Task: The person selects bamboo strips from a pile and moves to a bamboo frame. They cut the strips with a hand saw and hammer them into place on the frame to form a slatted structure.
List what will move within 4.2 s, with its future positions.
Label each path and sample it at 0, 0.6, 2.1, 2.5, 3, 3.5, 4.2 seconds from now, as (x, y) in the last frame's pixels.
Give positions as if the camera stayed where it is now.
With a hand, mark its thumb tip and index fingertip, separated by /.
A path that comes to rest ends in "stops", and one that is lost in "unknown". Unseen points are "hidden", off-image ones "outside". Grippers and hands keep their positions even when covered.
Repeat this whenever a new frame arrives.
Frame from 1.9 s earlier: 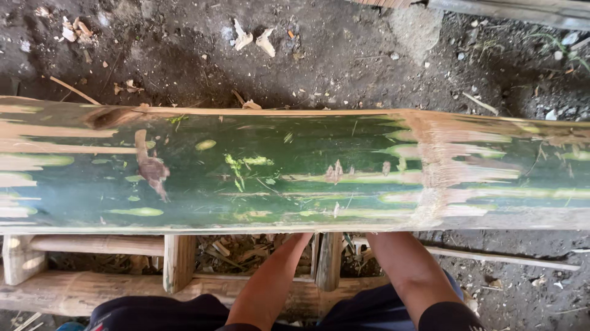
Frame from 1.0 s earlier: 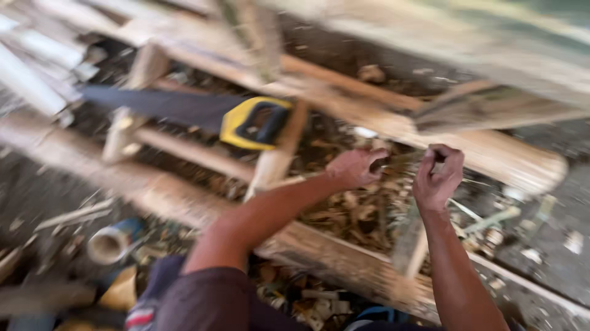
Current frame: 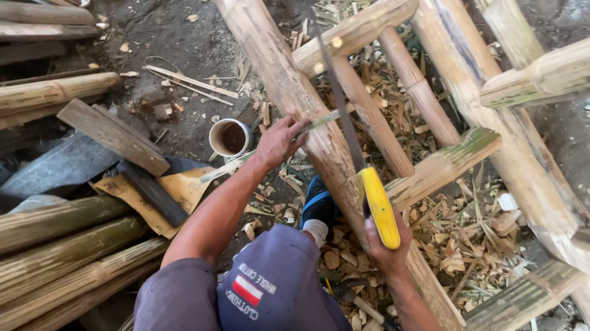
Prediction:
hand saw with yellow handle: (355, 152) (332, 161) (331, 158) (310, 120) (323, 147) (323, 149) (350, 198)
left hand: (307, 138)/(311, 121) (304, 134)/(311, 118) (315, 125)/(302, 144) (311, 127)/(295, 145) (313, 127)/(295, 144) (310, 119)/(294, 137) (308, 119)/(292, 138)
right hand: (368, 220)/(372, 213) (354, 234)/(355, 228) (352, 229)/(354, 221) (338, 201)/(341, 195) (347, 224)/(349, 219) (353, 223)/(353, 215) (375, 270)/(375, 254)

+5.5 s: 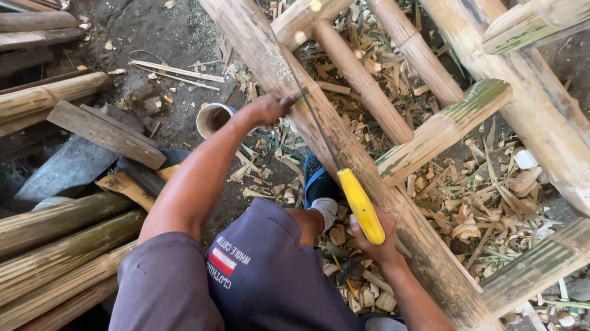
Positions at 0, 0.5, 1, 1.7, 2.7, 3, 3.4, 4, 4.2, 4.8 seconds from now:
hand saw with yellow handle: (330, 152) (320, 142) (305, 111) (346, 126) (327, 144) (337, 173) (333, 156) (318, 108) (319, 114) (322, 126)
thin green bamboo strip: (251, 121) (249, 125) (246, 123) (249, 110) (246, 123) (252, 128) (253, 128) (253, 130) (258, 134) (284, 107)
left hand: (290, 100)/(286, 115) (296, 97)/(285, 114) (294, 98)/(281, 115) (251, 55)/(262, 68) (301, 99)/(282, 113) (303, 97)/(279, 102) (304, 99)/(281, 120) (298, 99)/(285, 113) (274, 124)/(271, 134) (298, 99)/(281, 116)
right hand: (353, 216)/(355, 210) (342, 207)/(342, 199) (331, 180)/(335, 178) (363, 202)/(366, 195) (350, 216)/(352, 209) (367, 248)/(369, 233) (356, 225)/(360, 214) (340, 181)/(342, 166) (339, 177)/(341, 170) (346, 197)/(346, 190)

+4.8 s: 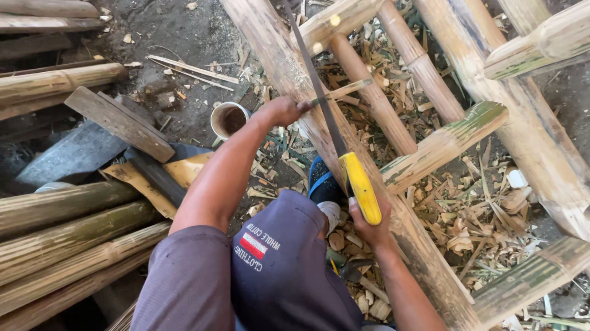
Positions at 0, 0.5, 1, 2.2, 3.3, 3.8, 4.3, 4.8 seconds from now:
hand saw with yellow handle: (334, 131) (326, 121) (316, 92) (438, 83) stops
thin green bamboo strip: (300, 109) (304, 107) (304, 99) (380, 186) (346, 164) (346, 164) (346, 164) (355, 163)
claw hammer: (367, 283) (367, 283) (367, 283) (369, 295) (354, 165) (363, 182) (368, 184) (383, 184)
left hand: (312, 104)/(292, 119) (315, 103)/(295, 117) (309, 101)/(291, 117) (351, 172)/(370, 159) (244, 119)/(243, 119) (242, 126)/(244, 122) (297, 114)/(298, 104) (332, 126)/(332, 122)
right hand: (354, 199)/(355, 192) (346, 189)/(351, 189) (332, 154)/(336, 151) (364, 285)/(367, 273) (352, 175)/(360, 175) (358, 182)/(361, 184) (370, 183)/(363, 191) (384, 186)/(375, 189)

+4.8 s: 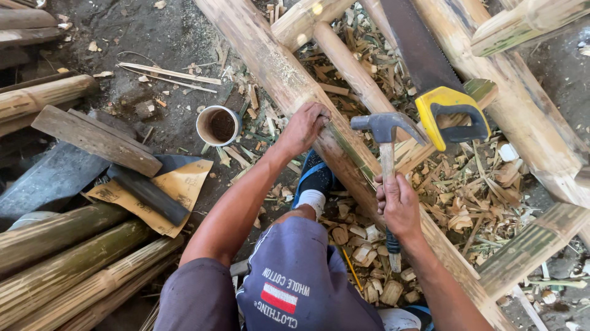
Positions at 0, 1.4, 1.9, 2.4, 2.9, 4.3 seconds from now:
claw hammer: (389, 177) (371, 166) (315, 157) (301, 156) (379, 190) (438, 204)
left hand: (325, 120)/(326, 115) (326, 124)/(326, 114) (223, 128)/(224, 129) (229, 126)/(229, 123) (227, 127)/(226, 124) (371, 160)/(374, 156)
right hand: (387, 177)/(377, 180) (358, 165)/(368, 165) (330, 168)/(337, 163) (323, 169)/(329, 162) (378, 197)/(381, 185) (403, 205)/(406, 210)

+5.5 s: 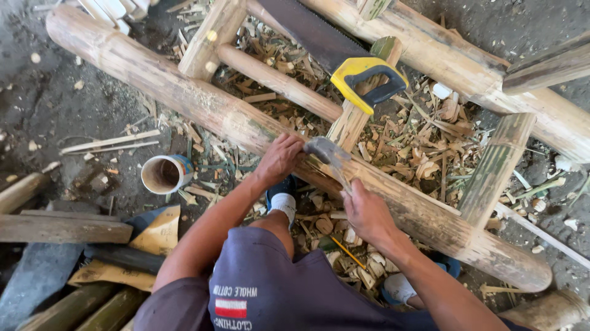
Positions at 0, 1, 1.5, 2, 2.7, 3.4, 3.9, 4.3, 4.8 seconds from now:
thin green bamboo strip: (309, 161) (308, 159) (301, 153) (302, 154) (300, 154) (301, 151) (301, 152) (307, 153) (480, 181)
claw hammer: (347, 187) (404, 184) (418, 207) (417, 207) (414, 208) (412, 207) (425, 211) (425, 203) (505, 218)
left hand: (306, 155)/(303, 151) (358, 193)/(367, 186) (354, 181)/(352, 174) (359, 170)/(360, 165) (359, 173)/(360, 168) (359, 173)/(358, 169) (358, 172)/(357, 169) (354, 182)/(363, 173) (447, 236)/(479, 239)
right hand: (343, 196)/(350, 193) (395, 177)/(392, 185) (407, 203)/(402, 208) (411, 208)/(405, 215) (413, 212)/(407, 209) (411, 216)/(416, 214) (419, 217)/(424, 206) (417, 214)/(419, 213) (488, 211)/(491, 204)

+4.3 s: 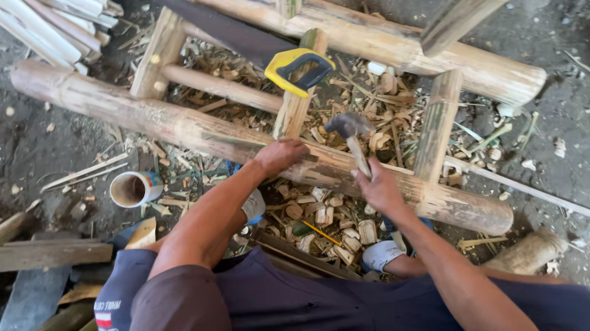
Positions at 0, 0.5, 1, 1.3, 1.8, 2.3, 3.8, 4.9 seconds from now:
thin green bamboo strip: (260, 147) (411, 135) (428, 136) (417, 107) (421, 122) (421, 123) (420, 129) (419, 128)
claw hammer: (363, 165) (422, 158) (438, 160) (479, 162) (475, 155) (479, 102) (450, 99) (430, 191)
left hand: (302, 162)/(308, 153) (373, 185)/(396, 179) (422, 146)/(419, 138) (419, 111)/(412, 102) (424, 121)/(417, 113) (423, 130)/(412, 124) (414, 171)/(404, 161) (405, 157)/(404, 166)
right hand: (357, 176)/(361, 176) (404, 154)/(410, 149) (417, 153)/(425, 155) (473, 147)/(470, 153) (471, 142)/(467, 151) (474, 102)/(473, 107) (447, 105)/(449, 110) (427, 196)/(435, 200)

